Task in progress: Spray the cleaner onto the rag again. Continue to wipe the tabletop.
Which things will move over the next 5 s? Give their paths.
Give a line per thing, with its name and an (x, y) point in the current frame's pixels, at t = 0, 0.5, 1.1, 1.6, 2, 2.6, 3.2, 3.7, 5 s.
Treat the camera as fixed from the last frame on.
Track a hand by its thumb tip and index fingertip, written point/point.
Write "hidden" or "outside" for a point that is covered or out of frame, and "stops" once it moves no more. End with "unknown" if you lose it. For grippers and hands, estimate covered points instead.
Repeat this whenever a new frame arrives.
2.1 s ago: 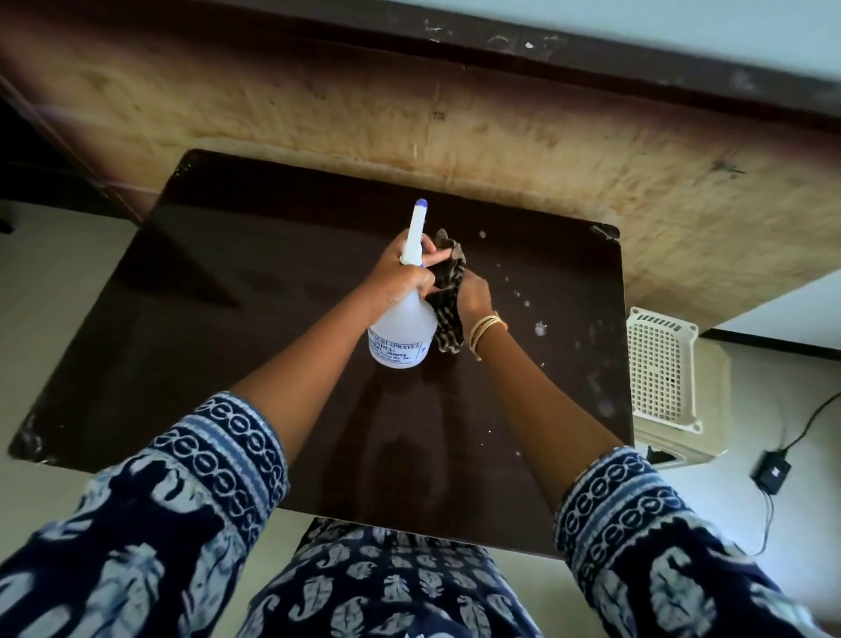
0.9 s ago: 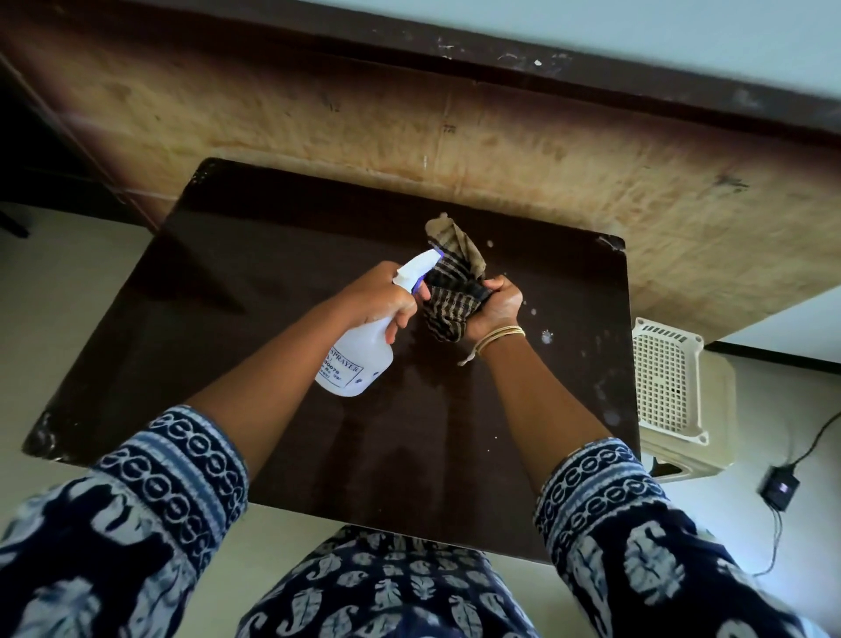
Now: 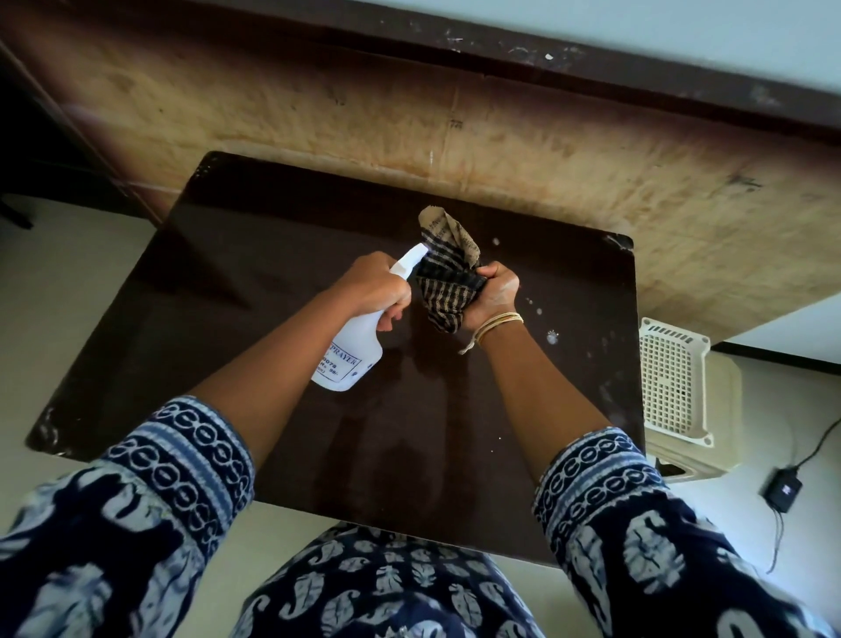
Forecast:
white spray bottle with blue nozzle: (360, 337) (351, 337) (327, 281) (315, 267) (303, 272) stops
brown and black checked rag: (447, 270) (442, 268) (421, 272) (410, 276) (423, 270) (502, 239) (418, 243) (475, 232) (541, 250)
left hand: (390, 311)/(399, 296) (377, 309)/(392, 301) (329, 268)/(344, 218) (326, 263)/(304, 232) (344, 324)/(316, 311) (440, 339)/(403, 293) (447, 359)/(402, 294) (450, 359)/(402, 295) (450, 406)/(411, 342)
right hand: (476, 270)/(449, 261) (471, 266)/(444, 257) (447, 266)/(425, 257) (429, 272)/(412, 251) (413, 275)/(429, 271) (491, 249)/(492, 225) (413, 255)/(397, 238) (440, 245)/(435, 225) (518, 251)/(521, 231)

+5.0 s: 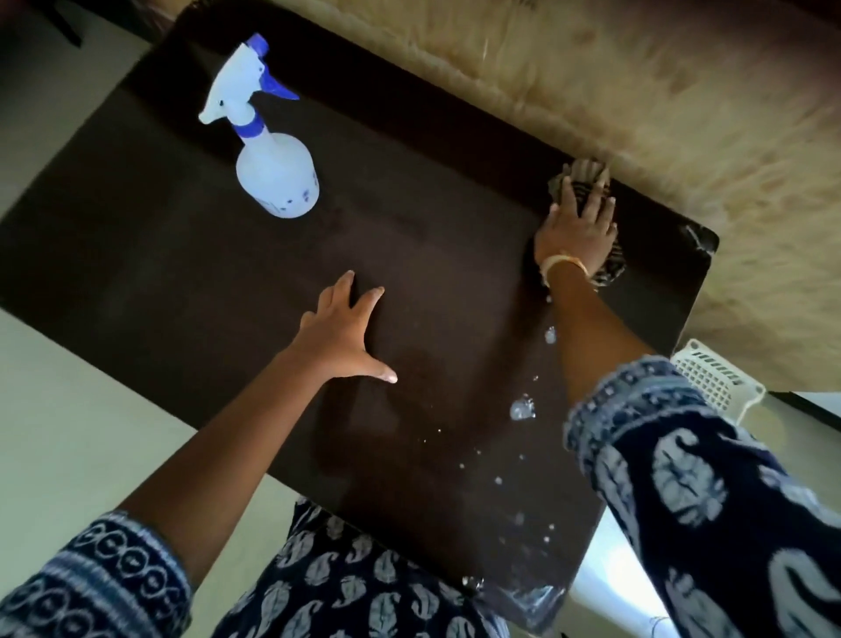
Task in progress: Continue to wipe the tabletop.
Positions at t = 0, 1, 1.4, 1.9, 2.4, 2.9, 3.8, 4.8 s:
brown and black checked rag: (587, 217) (455, 304) (650, 316) (412, 355) (492, 375) (562, 414) (391, 431) (562, 460)
left hand: (394, 375)/(378, 286) (378, 438)/(369, 321) (378, 436)/(361, 322) (376, 449)/(354, 343) (350, 472)/(319, 386) (302, 495)/(272, 433) (279, 478)/(294, 484) (334, 516)/(345, 509)
right hand: (556, 210)/(572, 184) (426, 330)/(426, 291) (616, 326)/(631, 293) (417, 384)/(402, 350) (457, 395)/(473, 355) (533, 439)/(547, 403) (390, 468)/(378, 432) (528, 478)/(546, 441)

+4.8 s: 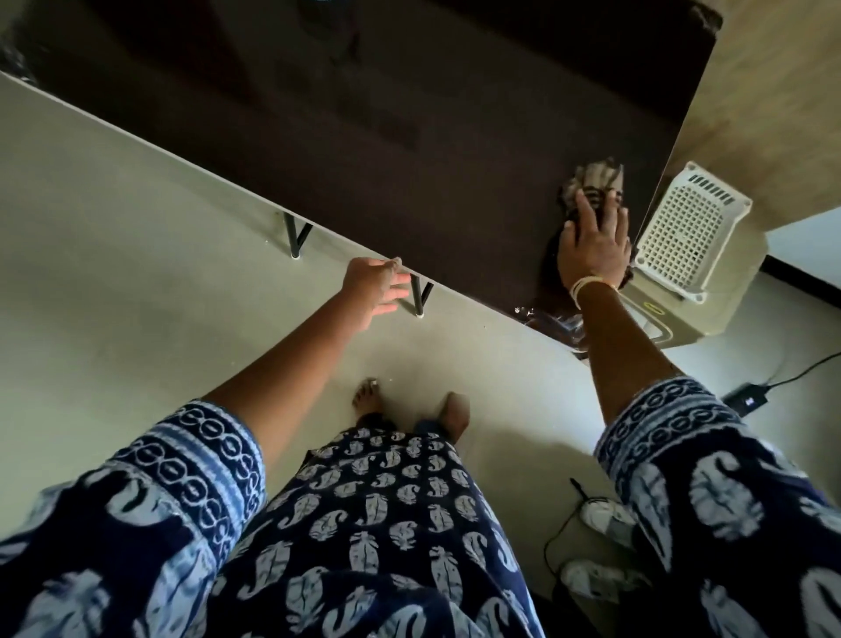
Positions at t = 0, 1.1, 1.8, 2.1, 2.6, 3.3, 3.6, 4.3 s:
brown and black checked rag: (595, 204) (535, 92) (677, 69) (657, 109) (462, 169) (512, 135) (360, 184) (247, 175)
left hand: (398, 261)/(403, 269) (507, 177)/(483, 127) (565, 161)/(546, 111) (542, 176)/(527, 132) (427, 219)/(412, 172) (371, 244)/(360, 201) (283, 237)/(274, 209) (215, 138)/(231, 153)
right hand: (565, 226)/(579, 196) (508, 124)/(503, 95) (655, 95)/(662, 68) (626, 135)/(634, 103) (463, 210)/(444, 175) (487, 176)/(481, 138) (351, 221)/(335, 184) (255, 137)/(236, 138)

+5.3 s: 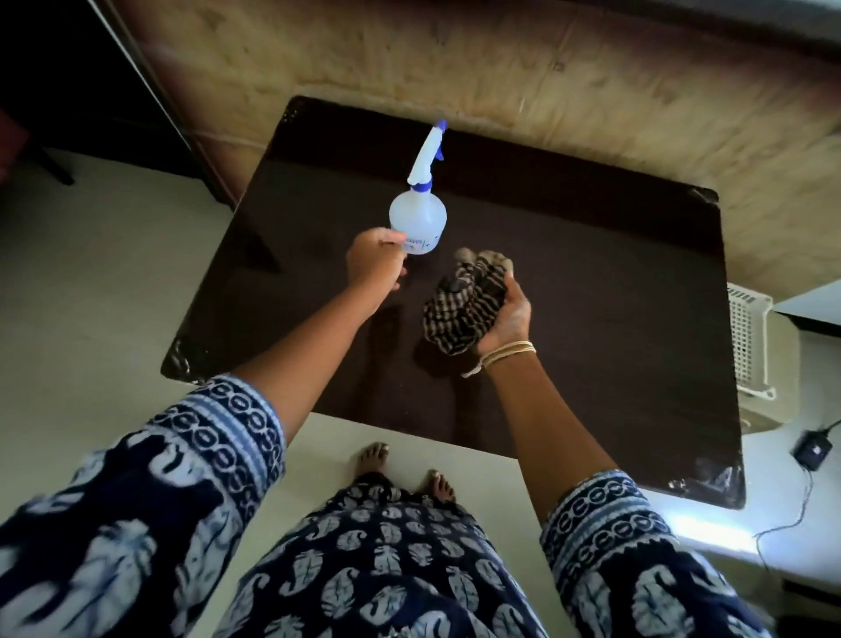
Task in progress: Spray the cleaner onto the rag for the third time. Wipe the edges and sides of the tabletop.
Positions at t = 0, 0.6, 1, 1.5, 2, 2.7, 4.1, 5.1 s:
white spray bottle with blue nozzle: (419, 207) (425, 211) (384, 248) (349, 295) (343, 302) (397, 253) stops
brown and black checked rag: (467, 301) (469, 240) (471, 250) (461, 275) (462, 281) (477, 271) (419, 405) (216, 358)
left hand: (395, 245)/(400, 230) (436, 191)/(444, 150) (405, 231)/(444, 213) (374, 286)/(391, 275) (367, 297)/(391, 293) (413, 247)/(441, 200) (267, 397)/(276, 375) (198, 305)/(199, 309)
right hand: (500, 270)/(469, 262) (475, 222)/(462, 214) (474, 237)/(457, 234) (481, 248)/(455, 250) (480, 255)/(457, 260) (498, 243)/(473, 248) (402, 418)/(425, 385) (208, 342)/(221, 307)

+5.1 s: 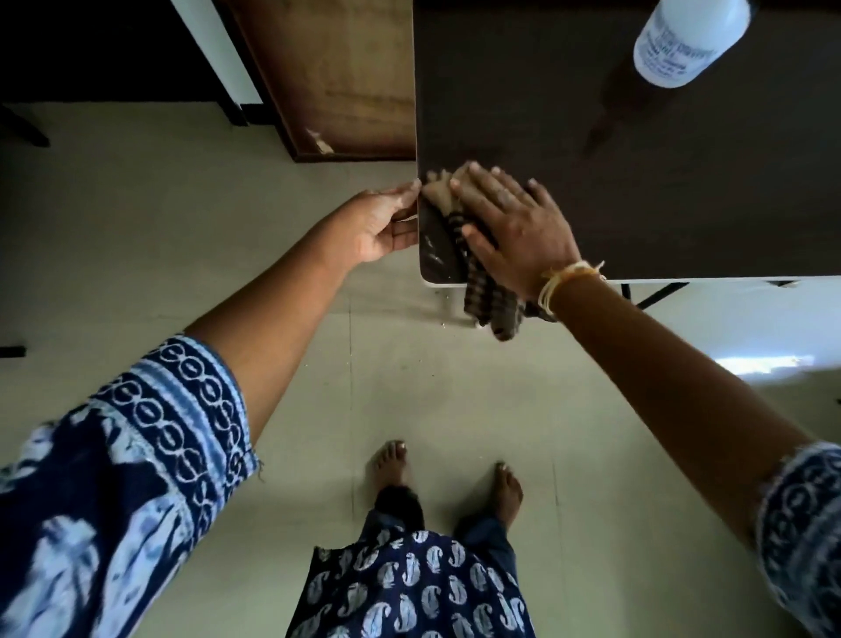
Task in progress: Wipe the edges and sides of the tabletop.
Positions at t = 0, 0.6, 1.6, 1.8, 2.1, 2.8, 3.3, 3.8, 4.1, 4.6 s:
brown and black checked rag: (476, 250) (447, 279) (524, 277) (490, 279) (629, 280) (698, 274) (676, 270) (840, 261) (777, 265) outside
left hand: (422, 187)/(428, 192) (393, 223)/(424, 236) (425, 234)/(421, 228) (425, 236)/(423, 219) (423, 237)/(415, 217) (562, 260)/(573, 226) (646, 244)/(658, 219) (706, 238)/(708, 214) (750, 254)/(750, 230) (820, 272)/(829, 250)
right hand: (468, 228)/(462, 179) (464, 292)/(465, 252) (508, 281)/(531, 240) (493, 282)/(508, 241) (642, 270)/(657, 240) (732, 263)/(740, 235) (701, 259)/(709, 233) outside (805, 252)/(807, 228) outside

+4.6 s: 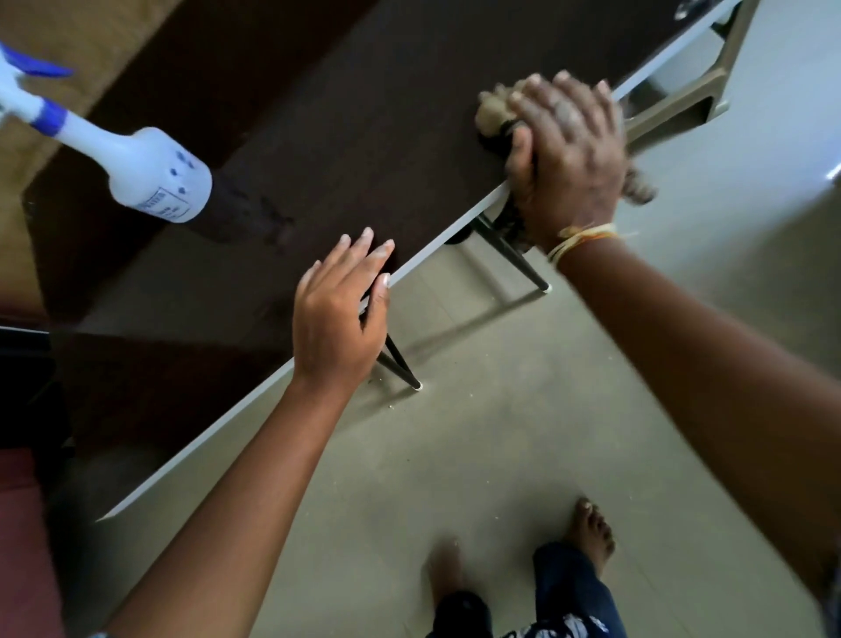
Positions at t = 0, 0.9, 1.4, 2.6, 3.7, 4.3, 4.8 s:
brown and black checked rag: (523, 147) (643, 55) (681, 24) outside (703, 9) (661, 148) outside
left hand: (380, 276)/(384, 242) (511, 176)/(508, 137) (566, 129)/(513, 101) (668, 53)/(613, 30) (639, 59)/(611, 40) (637, 78)/(621, 20) outside
right hand: (523, 118)/(521, 95) (669, 5)/outside outside outside outside/(732, 19) (696, 18)/(650, 113) outside

